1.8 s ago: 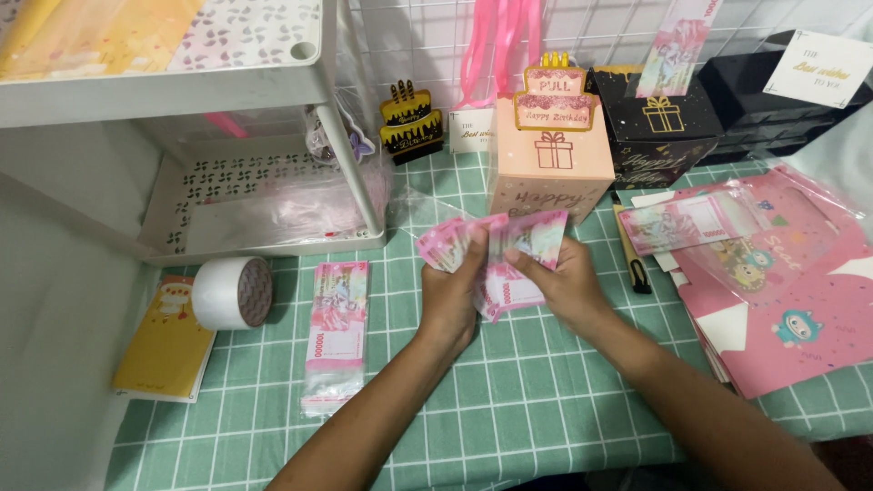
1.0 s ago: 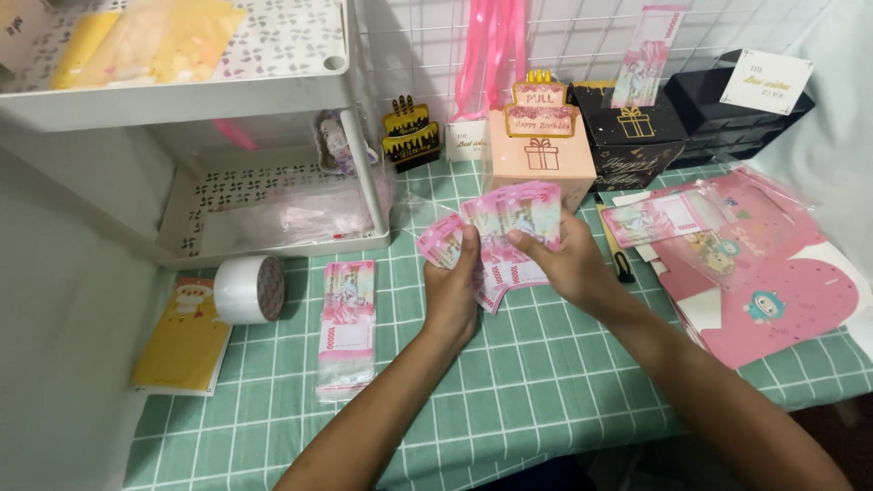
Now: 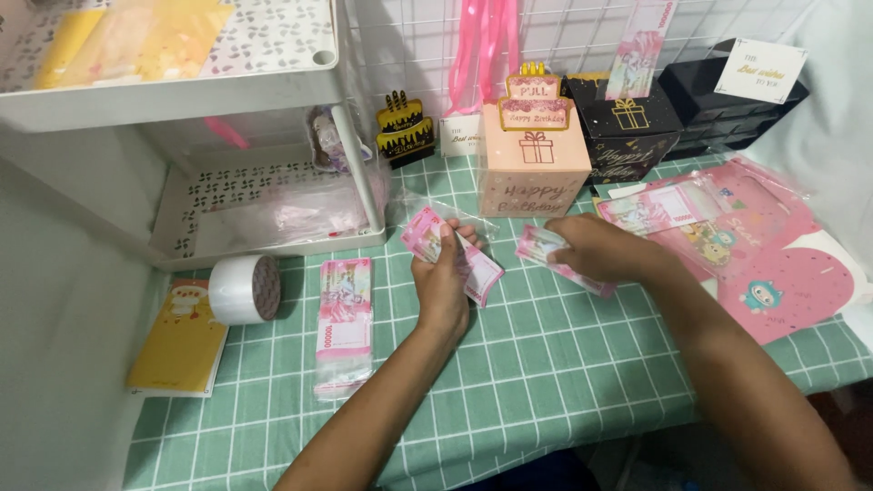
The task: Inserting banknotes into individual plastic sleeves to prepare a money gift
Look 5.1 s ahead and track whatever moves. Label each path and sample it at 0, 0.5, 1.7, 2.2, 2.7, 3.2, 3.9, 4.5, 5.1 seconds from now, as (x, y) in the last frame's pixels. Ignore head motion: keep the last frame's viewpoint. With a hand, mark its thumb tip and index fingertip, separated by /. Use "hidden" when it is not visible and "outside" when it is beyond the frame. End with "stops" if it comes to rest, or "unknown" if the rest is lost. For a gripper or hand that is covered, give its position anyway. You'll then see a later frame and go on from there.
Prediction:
pink banknotes with clear wrapper: (453, 255) (456, 255) (450, 239) (434, 213) (435, 213) (440, 217) (442, 211) (443, 206) (444, 197)
stack of pink banknotes: (562, 261) (537, 249) (576, 260) stops
left hand: (446, 226)/(457, 221) (448, 225)/(459, 219) (476, 219)/(487, 217) (453, 247)/(415, 221) (446, 263)/(423, 228) (449, 260)/(435, 232) (459, 246)/(443, 227) (445, 229)/(443, 221) (458, 220)/(463, 230)
right hand: (556, 265)/(553, 252) (539, 248)/(531, 233) (481, 246)/(484, 213) (457, 225)/(455, 221) (450, 227)/(458, 228) (500, 270)/(487, 256) (488, 255)/(487, 268) (483, 270)/(481, 268) (480, 271)/(480, 282)

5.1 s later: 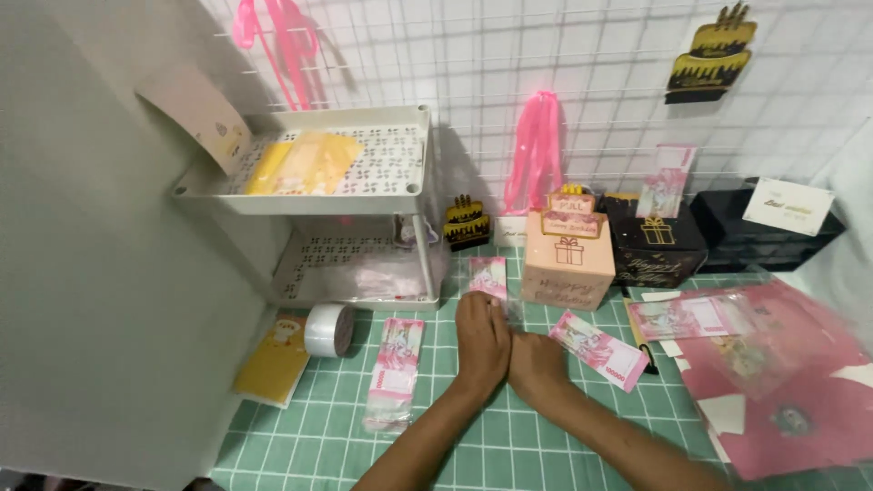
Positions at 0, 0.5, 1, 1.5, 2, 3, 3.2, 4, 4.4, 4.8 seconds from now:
bunch of clear plastic sleeves: (371, 277) (371, 277) (371, 277) (385, 278) (387, 274) (392, 271) (395, 270) (368, 259) (338, 293) (497, 372)
left hand: (491, 302)/(495, 310) (404, 281)/(407, 280) (402, 287)/(395, 278) (402, 290)/(395, 264) (399, 293)/(391, 268) (393, 287)/(394, 257) (391, 287)/(388, 266) (395, 240)/(372, 229) (358, 280)/(330, 290) (498, 390)/(481, 371)
right hand: (511, 348)/(511, 358) (503, 341)/(511, 365) (500, 340)/(508, 360) (498, 339)/(509, 359) (503, 339)/(507, 357) (503, 339)/(505, 353) (504, 338)/(508, 355) (497, 338)/(509, 357) (498, 341)/(510, 358) (553, 295)/(520, 320)

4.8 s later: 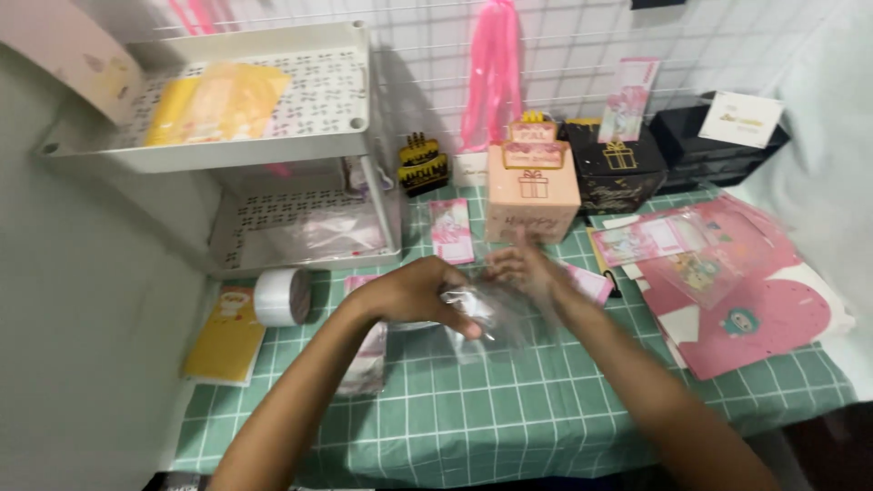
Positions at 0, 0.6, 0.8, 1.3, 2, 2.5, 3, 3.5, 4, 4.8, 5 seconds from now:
stack of pink banknotes: (584, 281) (584, 281) (584, 281) (584, 281) (562, 275) stops
bunch of clear plastic sleeves: (471, 316) (479, 292) (476, 297) (489, 295) stops
pink banknote: hidden hidden hidden hidden hidden (567, 257) (562, 204) (589, 162) (596, 139) (598, 124) (591, 128)
clear plastic sleeve: hidden hidden hidden hidden hidden hidden hidden (504, 174) (495, 191) (501, 178) (497, 183)
left hand: (473, 335)/(454, 318) (472, 311)/(469, 283) (446, 293)/(450, 272) (481, 302)/(480, 275) (487, 285)/(482, 277) (485, 264)/(486, 263) (487, 244)/(488, 250) (519, 129)/(519, 156) (499, 146)/(496, 170) (505, 156)/(504, 160) (507, 164)/(505, 168)
right hand: (520, 229)/(488, 259) (505, 303)/(499, 269) (502, 302)/(495, 271) (555, 261)/(563, 244) (558, 268)/(561, 256) (564, 242)/(563, 245) (556, 186)/(554, 172) (601, 164)/(591, 138) (598, 141)/(603, 110) (598, 132)/(622, 94) (591, 128)/(618, 90)

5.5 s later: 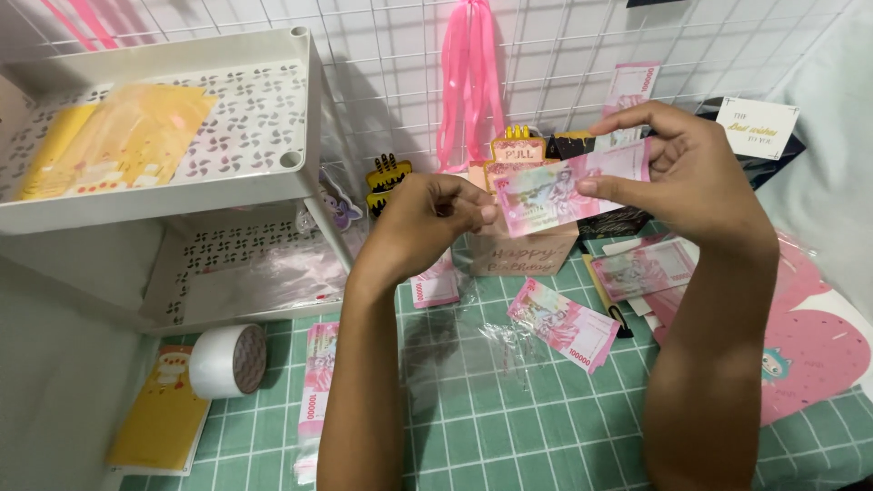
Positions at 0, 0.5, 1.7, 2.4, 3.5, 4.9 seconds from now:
pink banknote: (573, 188) (573, 197) (541, 202) (512, 220) (502, 224) (501, 232)
clear plastic sleeve: (480, 239) (483, 249) (481, 244) (490, 240) (497, 230) (501, 232)
left hand: (497, 212)/(494, 221) (507, 228)/(487, 242) (507, 216)/(453, 223) (516, 206)/(491, 225) (519, 184)/(521, 181) (518, 193)/(523, 198)
right hand: (582, 190)/(595, 138) (585, 196)/(592, 145) (595, 181)/(597, 162) (557, 188)/(555, 181) (540, 209)/(537, 187) (548, 211)/(547, 190)

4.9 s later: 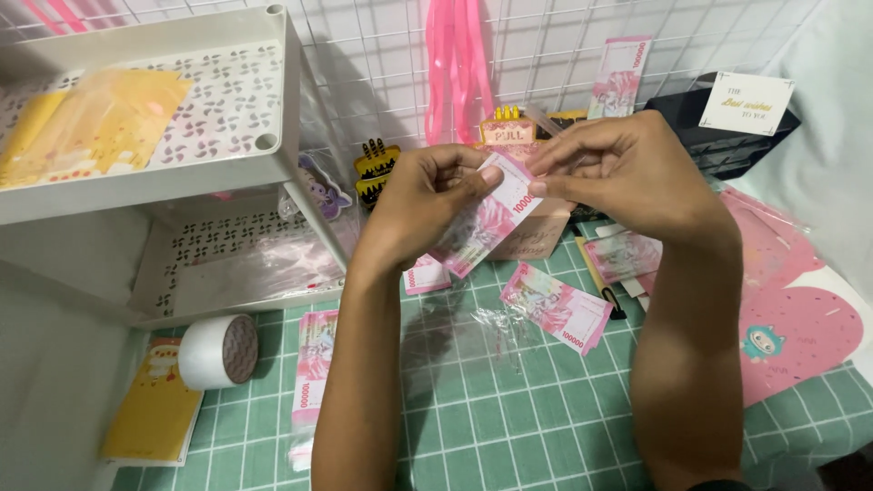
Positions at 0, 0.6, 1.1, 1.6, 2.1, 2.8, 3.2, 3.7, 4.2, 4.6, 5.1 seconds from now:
stack of pink banknotes: (557, 307) (557, 307) (557, 307) (557, 307) (557, 307) (557, 307) (557, 307) (557, 307) (550, 308) (538, 311) (538, 311)
pink banknote: (486, 214) (471, 193) (545, 174) (580, 169) (530, 221) (664, 319) (672, 325) (598, 312) stops
clear plastic sleeve: (486, 214) (471, 193) (545, 174) (580, 169) (534, 218) (664, 319) (672, 325) (598, 312) stops
pink banknote: hidden hidden hidden hidden hidden hidden hidden hidden (551, 298) (561, 265) (535, 242)
clear plastic sleeve: hidden hidden hidden hidden hidden hidden hidden hidden (468, 308) (453, 294) (424, 287)
left hand: (501, 173)/(507, 179) (488, 199)/(462, 214) (495, 202)/(441, 210) (508, 206)/(458, 218) (485, 219)/(480, 222) (468, 266)/(489, 287) (502, 269)/(497, 279) (492, 271)/(491, 272) (483, 319)/(475, 297) (474, 276)/(475, 265) (454, 249)/(437, 255)
right hand: (533, 192)/(532, 170) (529, 178)/(524, 151) (547, 165)/(564, 155) (558, 180)/(577, 65) (548, 172)/(544, 158) (713, 298)/(705, 278) (694, 286)/(710, 257) (567, 319)/(567, 280) (569, 291)/(573, 282) (573, 271)/(571, 239) (551, 230)/(522, 236)

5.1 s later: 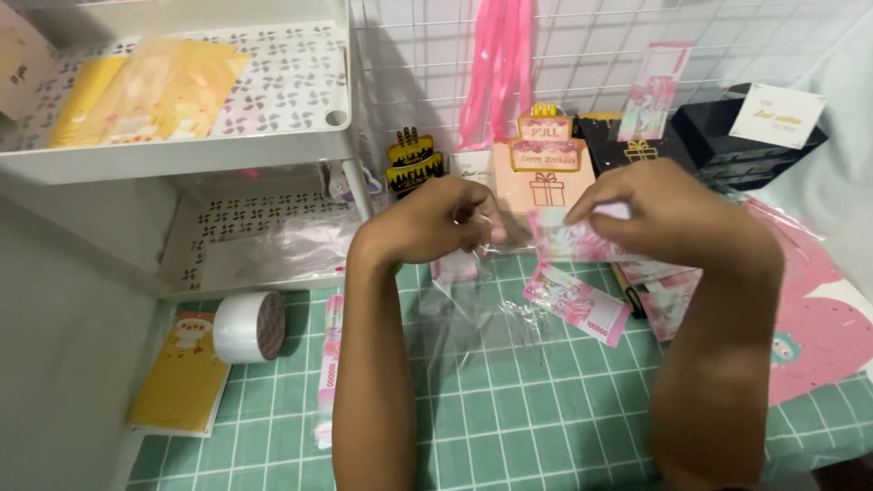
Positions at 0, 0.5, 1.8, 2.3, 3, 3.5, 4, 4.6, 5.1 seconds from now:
pink banknote: (584, 235) (513, 311) (591, 176) (579, 212) (559, 230) (562, 231) (563, 213) (548, 217) (527, 217)
clear plastic sleeve: (471, 273) (472, 268) (484, 238) (478, 249) (486, 253) (489, 257) (495, 243) (504, 240) (503, 235)
left hand: (502, 237)/(487, 242) (498, 223)/(495, 233) (513, 217)/(510, 202) (507, 229)/(522, 198) (526, 242)/(540, 203) (521, 267)/(538, 223) (533, 247)/(546, 190) (548, 241)/(555, 186) (542, 235)/(550, 175)
right hand: (602, 223)/(569, 228) (509, 310)/(493, 276) (614, 167)/(648, 126) (593, 200)/(590, 180) (564, 219)/(555, 204) (566, 219)/(563, 207) (602, 205)/(604, 186) (588, 203)/(590, 190) (579, 212)/(581, 198)

